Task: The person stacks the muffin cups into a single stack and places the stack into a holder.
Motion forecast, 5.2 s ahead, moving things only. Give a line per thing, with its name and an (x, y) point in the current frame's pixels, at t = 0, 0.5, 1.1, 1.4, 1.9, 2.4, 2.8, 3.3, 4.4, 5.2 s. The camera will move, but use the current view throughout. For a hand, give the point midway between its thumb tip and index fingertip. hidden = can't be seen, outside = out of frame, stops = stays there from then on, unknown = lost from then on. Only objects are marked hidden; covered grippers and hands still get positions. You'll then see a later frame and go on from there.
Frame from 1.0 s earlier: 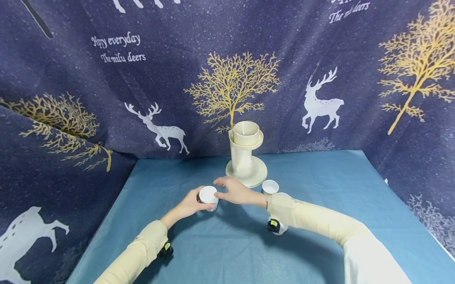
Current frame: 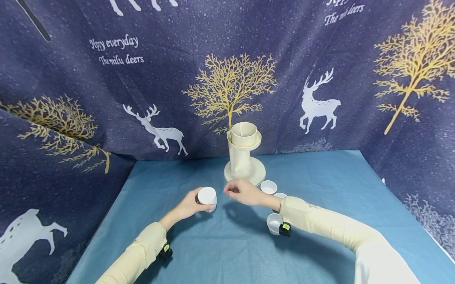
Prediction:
right hand: (224, 195) (229, 198) (237, 199) (241, 200) (243, 203) (245, 205) (248, 207) (257, 207) (270, 222) (271, 227)

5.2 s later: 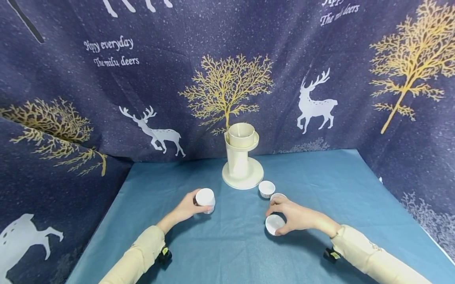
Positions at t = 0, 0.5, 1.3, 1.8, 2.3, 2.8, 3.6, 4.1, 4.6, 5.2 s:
white muffin cup: (275, 225) (275, 225) (266, 219) (259, 213) (254, 210) (250, 208) (239, 199) (228, 195) (219, 193) (206, 194)
right hand: (270, 228) (272, 230) (262, 221) (254, 215) (250, 212) (245, 209) (235, 201) (222, 196) (213, 194) (201, 195)

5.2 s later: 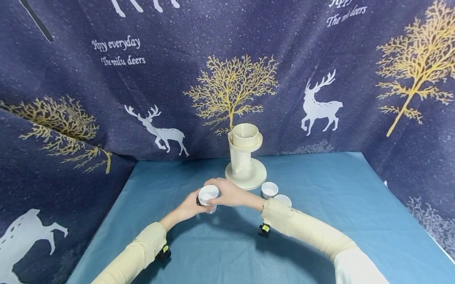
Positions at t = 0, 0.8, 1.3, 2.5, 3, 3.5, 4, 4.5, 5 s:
right hand: (204, 194) (200, 194) (202, 197) (239, 198) (260, 194) (276, 192) (281, 197) (282, 203) (279, 206)

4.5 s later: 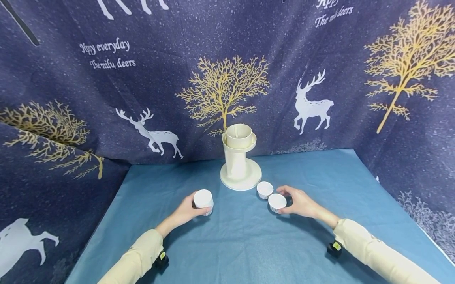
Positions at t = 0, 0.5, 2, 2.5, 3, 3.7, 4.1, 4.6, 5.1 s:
white muffin cup: (277, 203) (277, 204) (272, 206) (267, 206) (259, 204) (241, 197) (229, 192) (219, 187) (208, 191)
right hand: (277, 203) (274, 205) (268, 208) (264, 207) (256, 205) (238, 200) (226, 194) (215, 187) (204, 190)

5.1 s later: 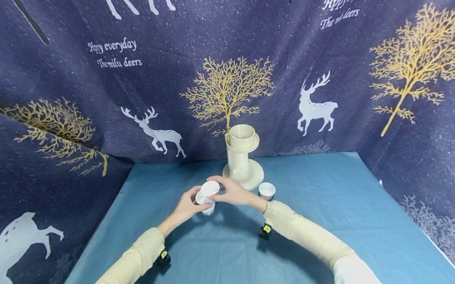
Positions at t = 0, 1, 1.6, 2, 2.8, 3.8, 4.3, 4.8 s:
right hand: (207, 190) (202, 195) (205, 195) (208, 196) (222, 191) (261, 183) (267, 190) (266, 190)

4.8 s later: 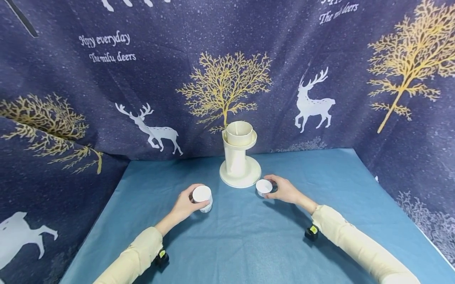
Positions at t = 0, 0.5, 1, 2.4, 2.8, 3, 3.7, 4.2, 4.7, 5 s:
white muffin cup: (264, 188) (264, 187) (262, 188) (247, 189) (239, 190) (236, 190) (226, 190) (218, 188) (214, 186) (208, 186)
right hand: (263, 187) (263, 187) (260, 189) (245, 190) (237, 190) (235, 190) (223, 191) (215, 189) (211, 185) (206, 185)

